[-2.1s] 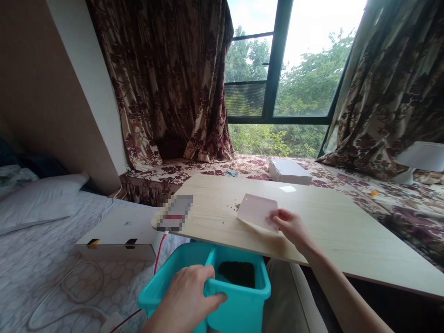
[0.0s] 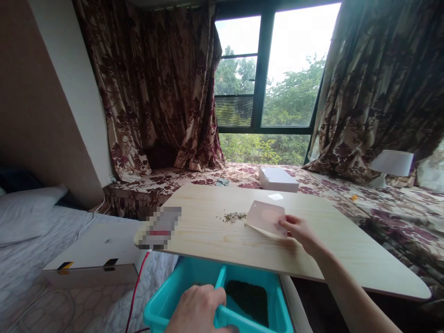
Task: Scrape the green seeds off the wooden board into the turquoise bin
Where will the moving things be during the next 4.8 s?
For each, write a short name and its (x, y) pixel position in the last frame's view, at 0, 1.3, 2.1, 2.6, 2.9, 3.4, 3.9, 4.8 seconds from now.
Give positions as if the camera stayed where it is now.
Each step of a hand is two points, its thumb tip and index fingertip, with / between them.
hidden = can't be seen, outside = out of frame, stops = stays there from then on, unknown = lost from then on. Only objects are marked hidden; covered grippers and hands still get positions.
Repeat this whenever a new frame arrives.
translucent white plastic scraper: (266, 219) (242, 232) (263, 218) (265, 214) (262, 214) (262, 219) (260, 219) (258, 219)
turquoise two-compartment bin: (219, 299) (199, 301) (227, 304) (227, 304) (226, 305) (225, 306) stops
left hand: (227, 330)/(223, 316) (205, 317)/(200, 316) outside/(232, 322) outside/(231, 325) outside/(230, 322) outside/(230, 320) outside/(229, 323) outside/(227, 323)
right hand: (278, 221)/(276, 219) (257, 234)/(255, 234) (275, 221)/(272, 219) (276, 219)/(273, 216) (274, 219)/(271, 216) (276, 223)/(272, 222) (273, 223)/(269, 221) (272, 223)/(267, 221)

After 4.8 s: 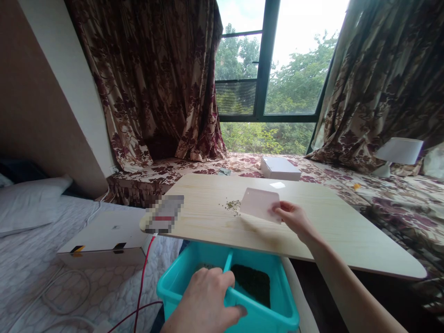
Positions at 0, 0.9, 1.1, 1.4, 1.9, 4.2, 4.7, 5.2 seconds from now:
translucent white plastic scraper: (260, 205) (256, 205) (251, 205) (252, 202) (257, 205) (272, 213) (270, 209) (269, 211)
turquoise two-compartment bin: (226, 284) (216, 283) (214, 283) (215, 283) (214, 283) hidden hidden (222, 285)
left hand: (239, 312)/(231, 298) (224, 302)/(220, 292) (221, 299)/(219, 292) stops
right hand: (274, 209)/(270, 207) (268, 208)/(265, 207) (265, 208)/(262, 208) (263, 205)/(261, 205) (269, 208)/(267, 207) (284, 213)/(283, 214) (280, 210)/(279, 210) (279, 212)/(279, 212)

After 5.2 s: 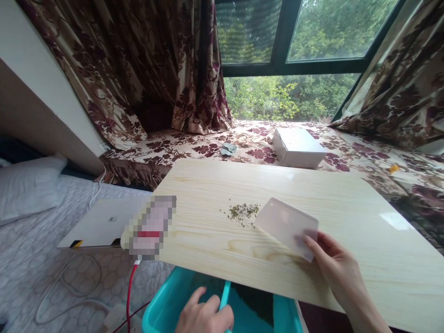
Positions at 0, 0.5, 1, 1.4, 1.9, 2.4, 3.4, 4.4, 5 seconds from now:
translucent white plastic scraper: (287, 228) (283, 226) (287, 230) (284, 230) (279, 231) (272, 226) (274, 220) (269, 223) (244, 220)
turquoise two-compartment bin: (223, 306) (223, 307) (223, 310) (222, 310) (221, 310) (219, 312) (218, 312) (215, 311) (206, 315)
left hand: (221, 325)/(222, 328) (219, 323)/(221, 326) (210, 322)/(222, 328) (208, 323)/(221, 328) (207, 325)/(220, 328) (209, 328)/outside outside outside/(213, 332) outside
right hand: (305, 235)/(302, 229) (300, 231)/(299, 226) (304, 238)/(302, 231) (301, 238)/(299, 232) (298, 237)/(293, 233) (288, 231)/(286, 229) (290, 225)/(287, 222) (285, 227)/(283, 226) (259, 223)/(258, 226)

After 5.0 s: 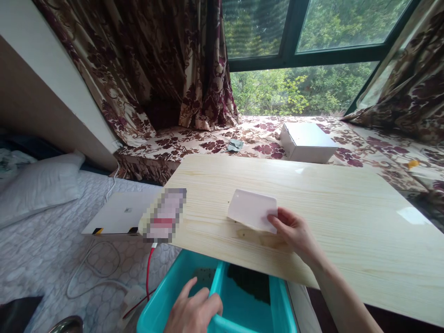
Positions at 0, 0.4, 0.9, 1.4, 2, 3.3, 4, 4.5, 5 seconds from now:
translucent white plastic scraper: (253, 211) (268, 245) (297, 206) (291, 205) (292, 216) (280, 222) (270, 221) (273, 226) (268, 234)
turquoise two-compartment bin: (216, 296) (217, 296) (238, 296) (236, 296) (236, 297) (228, 297) (220, 295) stops
left hand: (219, 323)/(214, 319) (224, 324)/(217, 319) (229, 310)/(236, 316) (228, 309)/(235, 314) (235, 314)/(234, 315) (237, 324)/(227, 317) (225, 323)/(221, 312) (221, 321)/(220, 314) (219, 321)/(219, 315)
right hand: (267, 213)/(266, 217) (290, 244)/(284, 244) (312, 214)/(309, 210) (304, 211)/(302, 208) (311, 221)/(305, 216) (299, 226)/(293, 223) (288, 224)/(283, 224) (291, 229)/(284, 227) (287, 236)/(279, 234)

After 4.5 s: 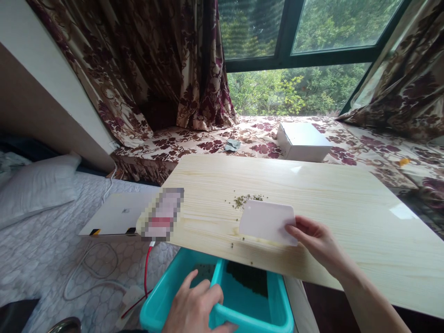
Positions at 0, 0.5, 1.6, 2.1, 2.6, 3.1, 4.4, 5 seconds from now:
translucent white plastic scraper: (268, 222) (264, 230) (254, 247) (269, 216) (269, 214) (254, 226) (279, 216) (279, 219)
turquoise two-compartment bin: (216, 293) (215, 293) (217, 285) (218, 283) (217, 282) (210, 292) (229, 294) (229, 293)
left hand: (218, 316)/(217, 309) (217, 316)/(216, 310) (215, 307)/(215, 308) (214, 297)/(217, 303) (211, 299)/(216, 303) (214, 318)/(212, 308) (237, 323)/(229, 306) (232, 321)/(228, 307)
right hand: (285, 224)/(279, 224) (281, 231)/(274, 230) (274, 244)/(270, 246) (286, 221)/(282, 219) (283, 219)/(282, 218) (270, 228)/(267, 230) (294, 219)/(291, 216) (295, 222)/(291, 219)

